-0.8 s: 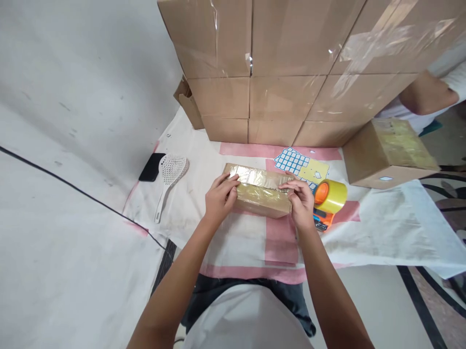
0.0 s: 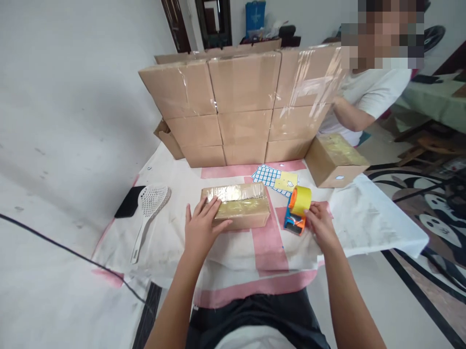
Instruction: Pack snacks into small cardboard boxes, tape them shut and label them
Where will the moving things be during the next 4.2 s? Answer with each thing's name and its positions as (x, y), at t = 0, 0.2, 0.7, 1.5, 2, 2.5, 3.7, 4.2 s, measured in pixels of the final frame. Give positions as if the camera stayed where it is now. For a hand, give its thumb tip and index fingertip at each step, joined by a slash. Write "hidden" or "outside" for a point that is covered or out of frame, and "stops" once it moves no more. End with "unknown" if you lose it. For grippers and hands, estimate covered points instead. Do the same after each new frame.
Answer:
orange and blue tape dispenser with yellow tape: (298, 208) (295, 210) (296, 217) (300, 226) (300, 239) hidden (301, 203) (301, 203)
left hand: (230, 219)/(222, 200) (230, 220)/(223, 200) (251, 255)/(257, 254) (298, 236)/(299, 246) (287, 268)/(282, 280) (194, 244)/(195, 239) (231, 233)/(232, 231) (246, 219)/(253, 208)
right hand: (305, 209)/(309, 204) (292, 211)/(292, 205) (301, 214)/(297, 209) (313, 219)/(300, 226) (317, 228)/(305, 233) unknown

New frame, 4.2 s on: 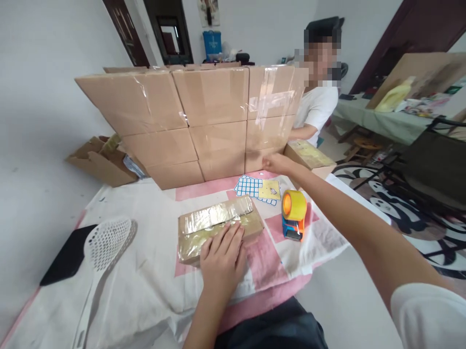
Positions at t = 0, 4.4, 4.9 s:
small cardboard box with shiny tape: (218, 229) hidden (306, 150)
small cardboard box with corrugated flap: (103, 163) (118, 229) (181, 238)
left hand: (239, 244)/(245, 228) (108, 273)/(117, 264) (164, 268)/(171, 261)

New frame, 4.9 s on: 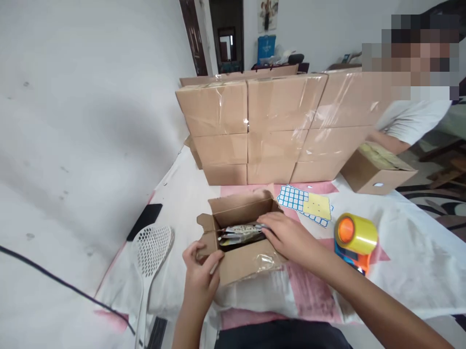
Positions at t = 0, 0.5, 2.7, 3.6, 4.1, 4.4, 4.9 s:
small cardboard box with corrugated flap: (242, 242) (259, 225) (277, 251) (277, 251) (260, 235) (260, 232) (259, 227)
orange and blue tape dispenser with yellow tape: (355, 241) (355, 241) hidden (310, 251) stops
left hand: (215, 263)/(222, 258) (220, 231)/(205, 212) (243, 270)/(242, 262) (256, 261)/(248, 249) (270, 245)/(265, 223) (267, 243)/(269, 227) (265, 242)/(272, 224)
right hand: (267, 228)/(259, 228) (287, 209)/(282, 188) unknown

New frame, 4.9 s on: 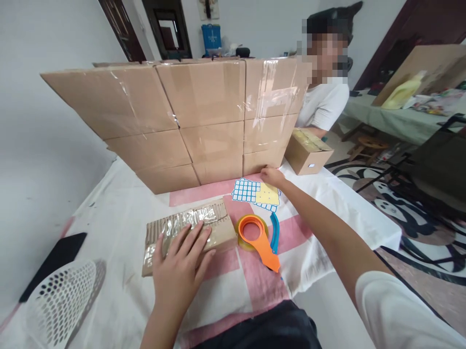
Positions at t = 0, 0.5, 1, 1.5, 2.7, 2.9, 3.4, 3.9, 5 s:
small cardboard box with corrugated flap: (189, 236) (190, 229) (191, 232) (184, 242) (184, 242) (184, 242) (184, 242) (184, 242) (177, 241)
blue label sheet with yellow backing: (257, 192) (257, 192) (260, 190) (246, 187) (271, 237) (267, 233) (268, 197) stops
left hand: (207, 247)/(211, 226) (208, 245)/(210, 224) (208, 247)/(210, 223) (258, 217)/(261, 200) (272, 221)/(273, 223) (263, 217)/(263, 221) (236, 222)/(240, 218) (244, 251)/(250, 239) (146, 234)/(149, 216)
right hand: (262, 177)/(260, 177) (263, 186)/(263, 181) (268, 185)/(271, 184) (264, 190)/(261, 193) (281, 227)/(280, 235) (282, 226)/(284, 235) (280, 200)/(280, 198) (249, 231)/(253, 244) (224, 245)/(229, 256)

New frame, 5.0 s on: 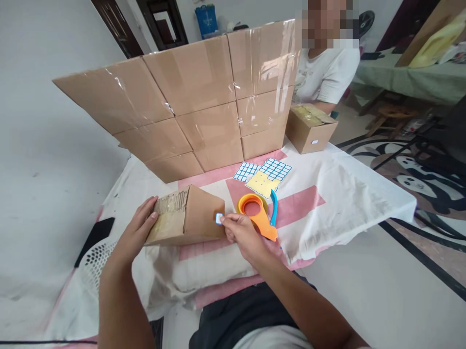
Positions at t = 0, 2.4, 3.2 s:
small cardboard box with corrugated flap: (183, 217) (370, 179) (315, 146)
left hand: (156, 211)/(158, 198) (357, 149)/(345, 136) (249, 205)/(246, 210)
right hand: (220, 216)/(227, 227) (359, 209)/(387, 197) (254, 230)/(248, 214)

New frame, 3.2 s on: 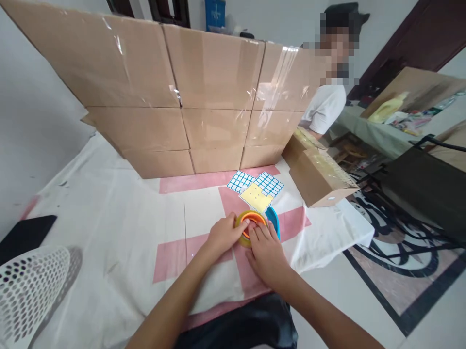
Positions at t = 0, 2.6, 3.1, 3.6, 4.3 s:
small cardboard box with torn flaps: hidden (55, 119) (33, 135) (15, 223) (203, 259)
orange and blue tape dispenser with yellow tape: (256, 227) hidden hidden (295, 210) (295, 210)
yellow snack box: hidden hidden (99, 118) (154, 221) (202, 277)
left hand: (246, 220)/(239, 224) (50, 127)/(41, 127) outside/(6, 162) outside (172, 261)/(159, 234)
right hand: (248, 248)/(244, 230) (95, 144)/(97, 137) (94, 139)/(92, 132) (170, 197)/(183, 182) (244, 278)/(216, 275)

